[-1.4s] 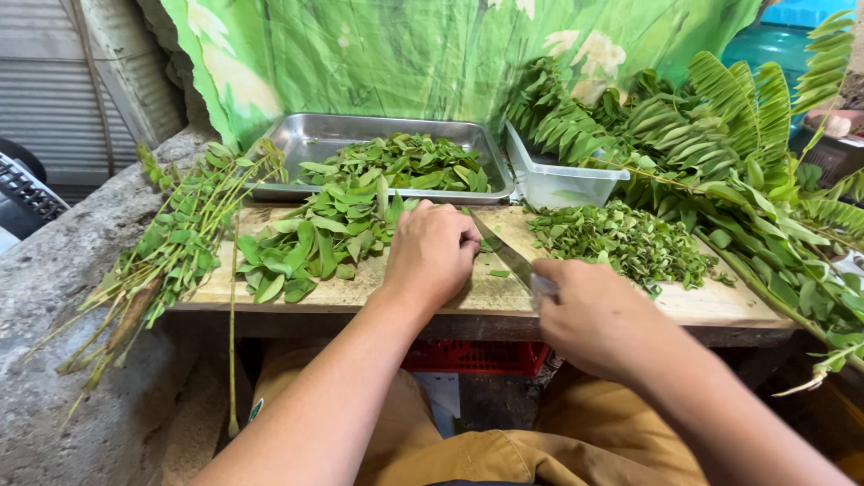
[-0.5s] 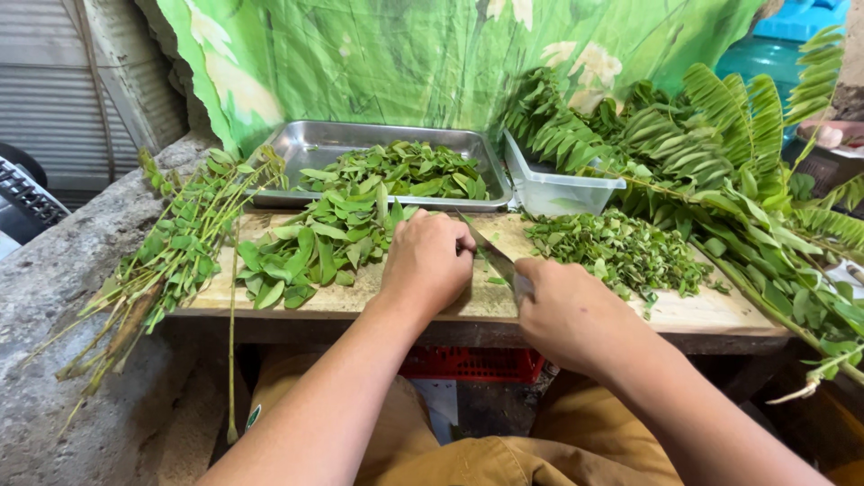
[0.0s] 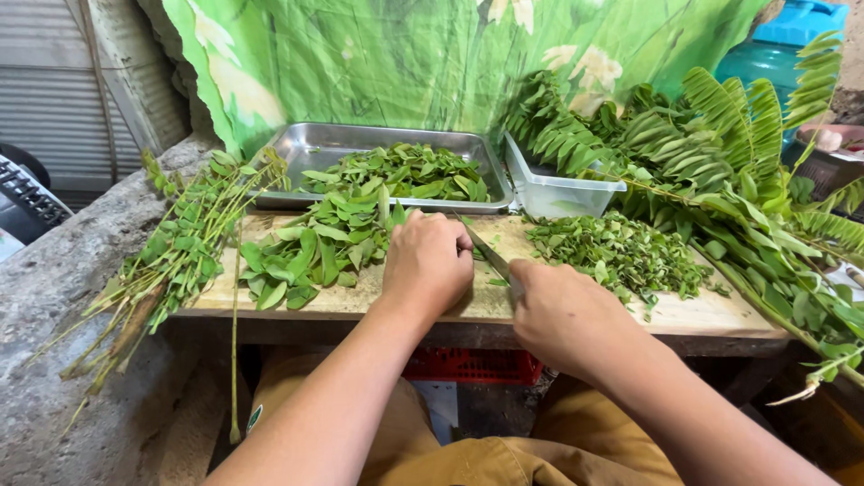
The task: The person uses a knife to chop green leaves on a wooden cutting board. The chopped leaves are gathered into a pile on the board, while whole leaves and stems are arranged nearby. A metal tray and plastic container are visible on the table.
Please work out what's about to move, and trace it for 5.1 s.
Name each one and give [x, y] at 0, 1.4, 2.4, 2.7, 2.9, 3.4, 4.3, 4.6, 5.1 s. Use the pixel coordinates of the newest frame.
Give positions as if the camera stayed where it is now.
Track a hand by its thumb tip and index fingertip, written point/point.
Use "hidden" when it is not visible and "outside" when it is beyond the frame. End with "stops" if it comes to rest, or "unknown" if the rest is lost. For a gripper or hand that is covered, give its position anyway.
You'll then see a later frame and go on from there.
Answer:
kitchen knife with white and blue handle: [502, 267] [544, 264] [513, 269] [503, 273] [514, 274] [528, 277] [508, 275] [542, 279] [526, 287]
right hand: [523, 293]/[526, 295] [560, 290]/[557, 278] [537, 300]/[534, 298] [516, 293]/[520, 291] [546, 313]/[534, 308] [539, 298]/[540, 297] [521, 291]/[523, 299] [554, 294]/[540, 272] [547, 312]/[552, 320]

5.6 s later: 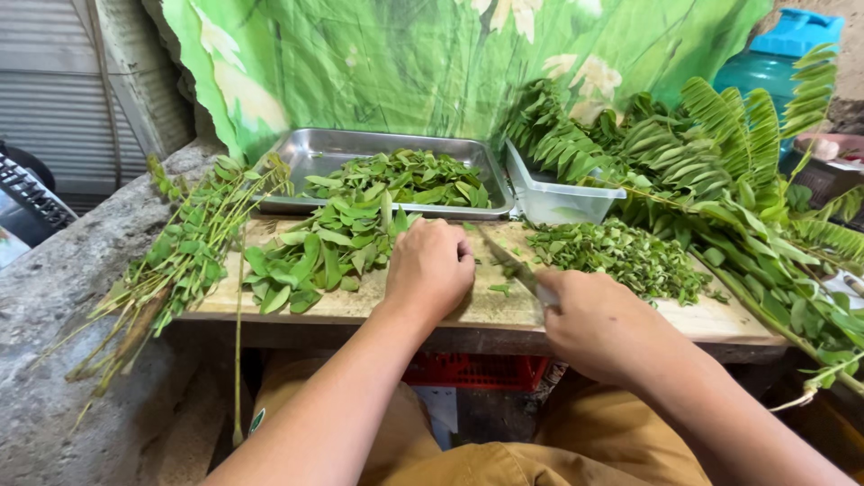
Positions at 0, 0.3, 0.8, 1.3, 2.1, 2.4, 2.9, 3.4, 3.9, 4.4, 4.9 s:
kitchen knife with white and blue handle: [528, 279] [527, 276] [514, 282] [535, 269] [530, 264] [538, 259] [545, 255] [542, 253] stops
handful of green leaves: hidden hidden hidden hidden hidden hidden hidden hidden [473, 248] [490, 239] [478, 242]
left hand: [464, 251]/[463, 259] [459, 255]/[461, 260] [464, 253]/[463, 256] [445, 226]/[458, 223] [490, 254]/[495, 249] [482, 251]/[488, 249] [354, 194]/[339, 195] [346, 171]/[347, 181] [454, 239]/[453, 225] [479, 229]/[468, 239] [473, 241]/[456, 246]
right hand: [548, 306]/[544, 296] [555, 305]/[543, 293] [541, 308]/[542, 321] [556, 297]/[551, 288] [532, 288]/[534, 267] [544, 286]/[543, 253] [549, 284]/[549, 251] [545, 284]/[546, 249] stops

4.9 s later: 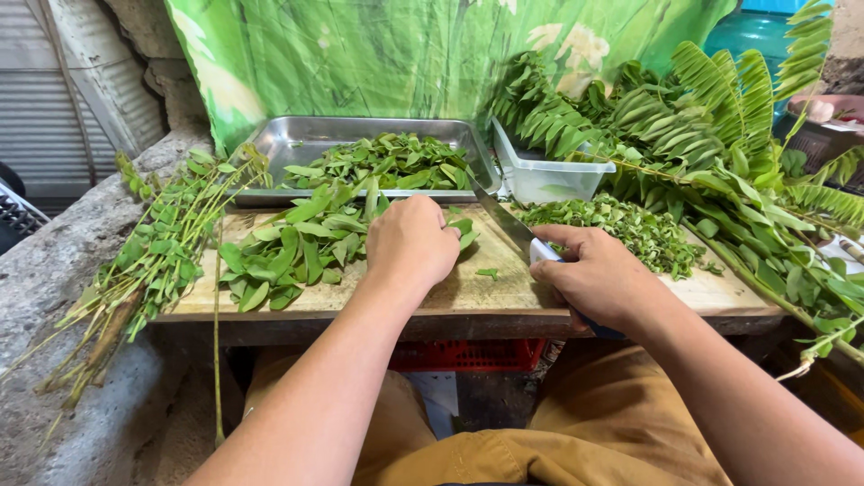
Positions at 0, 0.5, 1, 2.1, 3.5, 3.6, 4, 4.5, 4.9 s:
kitchen knife with white and blue handle: [525, 239] [523, 238] [524, 239] [523, 242] [536, 254] [535, 254] [537, 253] [535, 253] [524, 259]
left hand: [457, 232]/[439, 239] [459, 234]/[418, 243] [457, 245]/[448, 224] [461, 230]/[461, 244] [461, 232]/[450, 228] [450, 231]/[456, 231] [424, 236]/[415, 244] [445, 230]/[446, 237] [462, 232]/[463, 234]
right hand: [531, 268]/[528, 233] [531, 268]/[528, 233] [530, 268]/[527, 236] [528, 270]/[525, 236] [537, 282]/[541, 249] [538, 285]/[543, 249] [538, 281]/[546, 247] [538, 282]/[543, 248] [527, 284]/[533, 254]

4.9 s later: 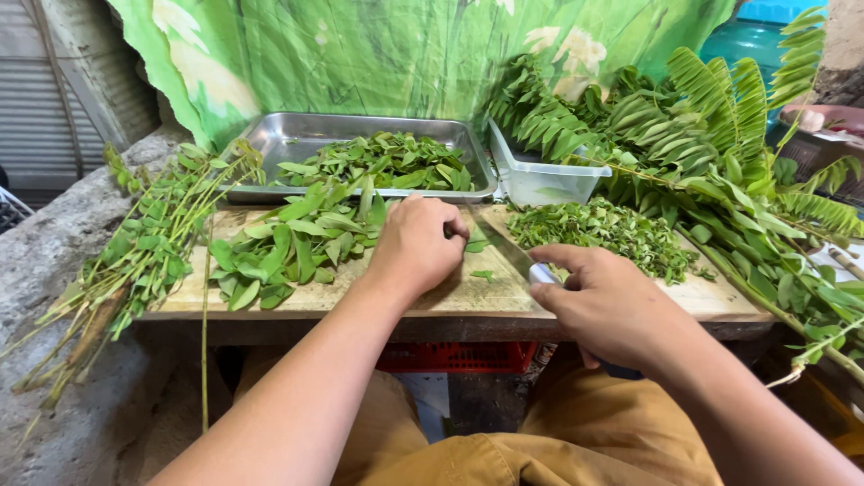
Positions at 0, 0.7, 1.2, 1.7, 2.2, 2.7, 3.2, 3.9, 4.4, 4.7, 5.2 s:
kitchen knife with white and blue handle: [524, 263] [508, 259] [533, 261] [507, 266] [526, 265] [492, 258] [522, 268] [521, 273] [522, 273] [516, 277] [528, 270]
right hand: [527, 288]/[533, 259] [521, 276]/[521, 277] [557, 287]/[553, 266] [518, 276]/[517, 289] [553, 294]/[547, 279] [506, 275]/[510, 280] [527, 284]/[529, 268] [548, 296]/[549, 309] [528, 287]/[534, 297] [539, 297]/[537, 308] [543, 282]/[553, 303]

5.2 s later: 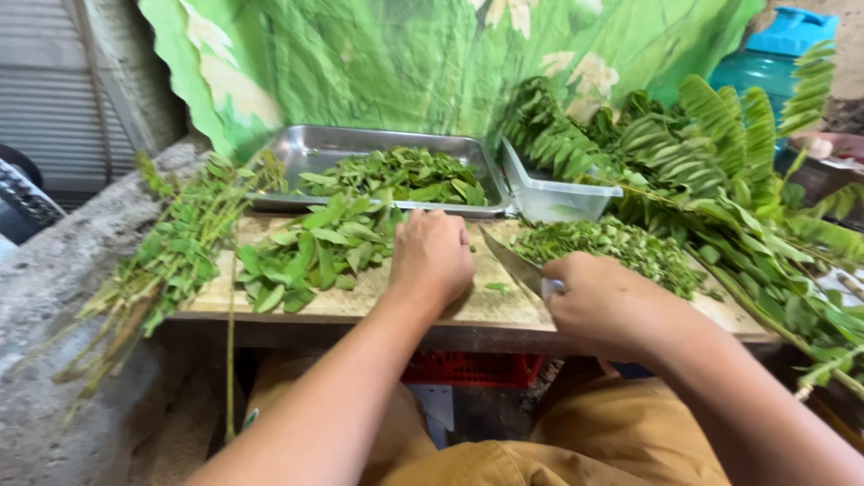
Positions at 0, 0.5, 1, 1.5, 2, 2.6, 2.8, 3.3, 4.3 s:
kitchen knife with white and blue handle: [532, 277] [526, 282] [508, 276] [516, 285] [523, 279] [512, 280] [501, 272] [514, 277] [536, 264]
left hand: [454, 241]/[458, 253] [464, 249]/[466, 254] [461, 247]/[461, 263] [461, 249]/[463, 255] [461, 245]/[459, 254] [463, 252]/[464, 257] [464, 246]/[467, 251] [434, 233]/[445, 230] [439, 234]/[438, 234]
right hand: [546, 288]/[555, 309] [528, 292]/[536, 297] [523, 292]/[522, 293] [542, 311]/[539, 323] [534, 291]/[534, 294] [531, 302]/[535, 320] [518, 288]/[517, 296] [522, 293]/[522, 292] [537, 282]/[542, 263]

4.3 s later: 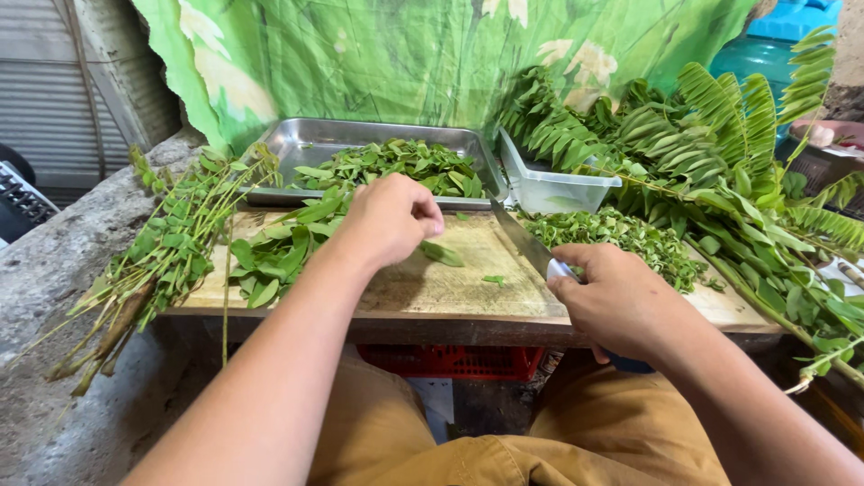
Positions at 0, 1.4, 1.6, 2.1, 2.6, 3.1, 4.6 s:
kitchen knife with white and blue handle: [541, 259] [542, 278] [534, 275] [510, 265] [509, 274] [532, 275] [529, 267]
small bunch of green leaves: [440, 252] [476, 247] [481, 247] [479, 246] [473, 247] [470, 251] [482, 252]
left hand: [443, 229]/[442, 229] [455, 239]/[460, 233] [465, 242]/[467, 247] [469, 239]/[471, 244] [458, 240]/[462, 244] [453, 239]/[456, 249] [463, 245]/[465, 254]
right hand: [542, 278]/[547, 258] [553, 299]/[552, 280] [534, 293]/[540, 277] [526, 281]/[526, 284] [534, 296]/[538, 314] [561, 299]/[565, 315] [542, 287]/[544, 288]

